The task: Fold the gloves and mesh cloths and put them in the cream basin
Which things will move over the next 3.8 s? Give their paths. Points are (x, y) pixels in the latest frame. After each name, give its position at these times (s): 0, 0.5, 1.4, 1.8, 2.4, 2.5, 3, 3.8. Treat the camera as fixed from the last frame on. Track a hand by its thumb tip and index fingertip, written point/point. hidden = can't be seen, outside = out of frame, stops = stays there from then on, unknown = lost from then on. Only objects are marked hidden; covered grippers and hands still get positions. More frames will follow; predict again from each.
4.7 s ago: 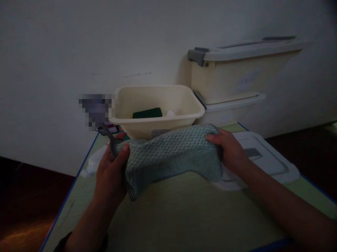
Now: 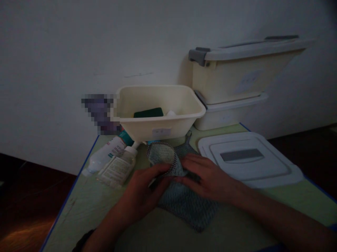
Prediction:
green textured mesh cloth: (182, 192) (186, 183) (185, 193) stops
left hand: (171, 179)/(175, 171) (162, 170)/(166, 167) (172, 175)/(171, 169) (170, 174)/(173, 173) (169, 174)/(168, 174) (170, 174)/(169, 174) (172, 174)/(170, 174) (171, 174)/(174, 174)
right hand: (177, 180)/(182, 178) (212, 140)/(190, 165) (181, 171)/(179, 163) (182, 179)/(176, 167) (184, 176)/(176, 167) (184, 175)/(177, 169) (182, 177)/(178, 171) (181, 178)/(178, 175)

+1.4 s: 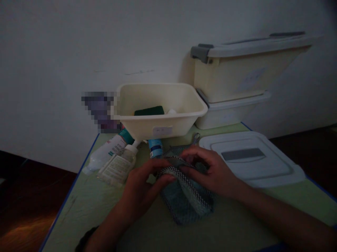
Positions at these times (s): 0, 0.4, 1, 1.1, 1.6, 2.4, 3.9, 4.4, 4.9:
green textured mesh cloth: (186, 192) (186, 191) (185, 192) (185, 192) (185, 192) (185, 193) (180, 197) (183, 200) (181, 147)
left hand: (173, 174)/(172, 168) (171, 173)/(174, 171) (170, 173)/(169, 172) (171, 172)/(170, 173) (173, 172)/(171, 172) (172, 173)/(175, 173) (175, 180)/(174, 179) (175, 186)/(174, 183) (155, 123)/(147, 115)
right hand: (182, 170)/(180, 162) (183, 178)/(177, 166) (185, 175)/(177, 166) (185, 173)/(178, 167) (183, 176)/(179, 170) (182, 177)/(179, 174) (181, 191)/(178, 179) (189, 188)/(181, 187) (183, 98)/(176, 86)

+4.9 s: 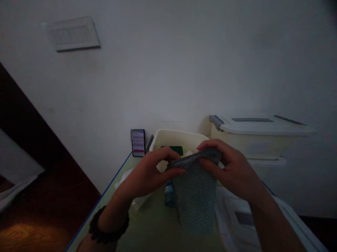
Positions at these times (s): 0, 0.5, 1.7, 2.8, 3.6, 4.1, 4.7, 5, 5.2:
green textured mesh cloth: (195, 190) (190, 183) (196, 188) (191, 187) (197, 193) (189, 182) (200, 185) (197, 188) (194, 188)
left hand: (182, 170)/(178, 163) (180, 160)/(174, 156) (182, 169)/(179, 161) (175, 166)/(173, 161) (179, 176)/(176, 171) (173, 154)/(179, 155) (179, 168)/(182, 163) (174, 166)/(183, 163) (172, 164)/(183, 163)
right hand: (200, 158)/(197, 150) (201, 160)/(199, 151) (201, 164)/(205, 164) (207, 167)/(207, 163) (216, 169)/(219, 165) (212, 165)/(207, 158) (209, 175)/(207, 168) (208, 179)/(204, 170) (207, 176)/(207, 174)

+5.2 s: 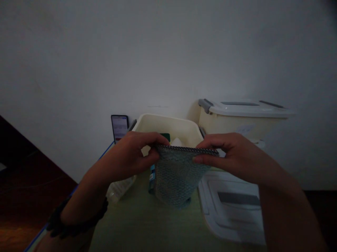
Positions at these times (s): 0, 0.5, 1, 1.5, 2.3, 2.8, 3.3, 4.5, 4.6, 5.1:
green textured mesh cloth: (179, 175) (187, 174) (187, 179) (188, 173) (185, 176) (185, 178) (185, 179) (180, 179) (179, 178) (192, 177)
left hand: (155, 150)/(167, 148) (160, 151)/(166, 150) (160, 154)/(165, 156) (158, 153)/(169, 149) (166, 151)/(171, 150) (175, 156)/(172, 157) (176, 153)/(175, 155) (166, 134)/(165, 133) (164, 130)/(161, 130) (170, 152)/(172, 142)
right hand: (194, 160)/(194, 159) (191, 147)/(199, 149) (190, 144)/(201, 150) (194, 143)/(206, 149) (190, 145)/(202, 150) (183, 148)/(197, 158) (185, 150)/(201, 158) (188, 169)/(182, 159) (189, 162)/(182, 161) (183, 155)/(187, 162)

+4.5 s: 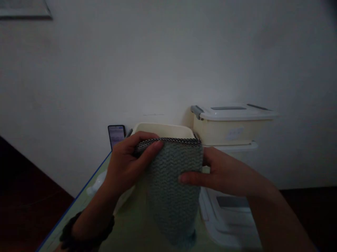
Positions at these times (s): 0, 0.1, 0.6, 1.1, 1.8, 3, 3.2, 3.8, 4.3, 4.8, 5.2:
green textured mesh cloth: (173, 188) (172, 186) (184, 185) (172, 172) (176, 151) (182, 149) (182, 149) (184, 150) (179, 149) (176, 150) (174, 154)
left hand: (159, 144)/(158, 142) (156, 141)/(154, 140) (163, 161)/(165, 151) (144, 138)/(144, 138) (128, 147)/(130, 147) (132, 142)/(125, 140) (133, 139)/(123, 143) (137, 144)/(130, 140) (133, 140)/(125, 135) (133, 138)/(126, 132) (128, 135)/(123, 133)
right hand: (179, 177)/(175, 167) (180, 169)/(175, 169) (175, 163)/(180, 169) (185, 174)/(191, 177) (206, 141)/(207, 143) (218, 120)/(218, 127) (218, 120)/(217, 127) (216, 120)/(217, 127) (211, 122)/(212, 129) (209, 123)/(211, 127) (207, 125)/(208, 128)

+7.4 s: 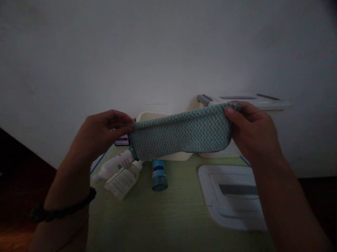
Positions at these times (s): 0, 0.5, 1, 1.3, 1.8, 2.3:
green textured mesh cloth: (182, 133) (184, 153) (194, 157) (201, 165) (195, 172) (180, 170)
left hand: (133, 129)/(132, 124) (132, 157)/(133, 160) (146, 170)/(149, 167) (172, 180)/(176, 152) (185, 172)/(193, 176) (174, 152)/(186, 147)
right hand: (223, 110)/(226, 106) (217, 115)/(219, 112) (212, 123)/(212, 121) (195, 145)/(191, 141) (197, 135)/(197, 127) (202, 153)/(191, 142)

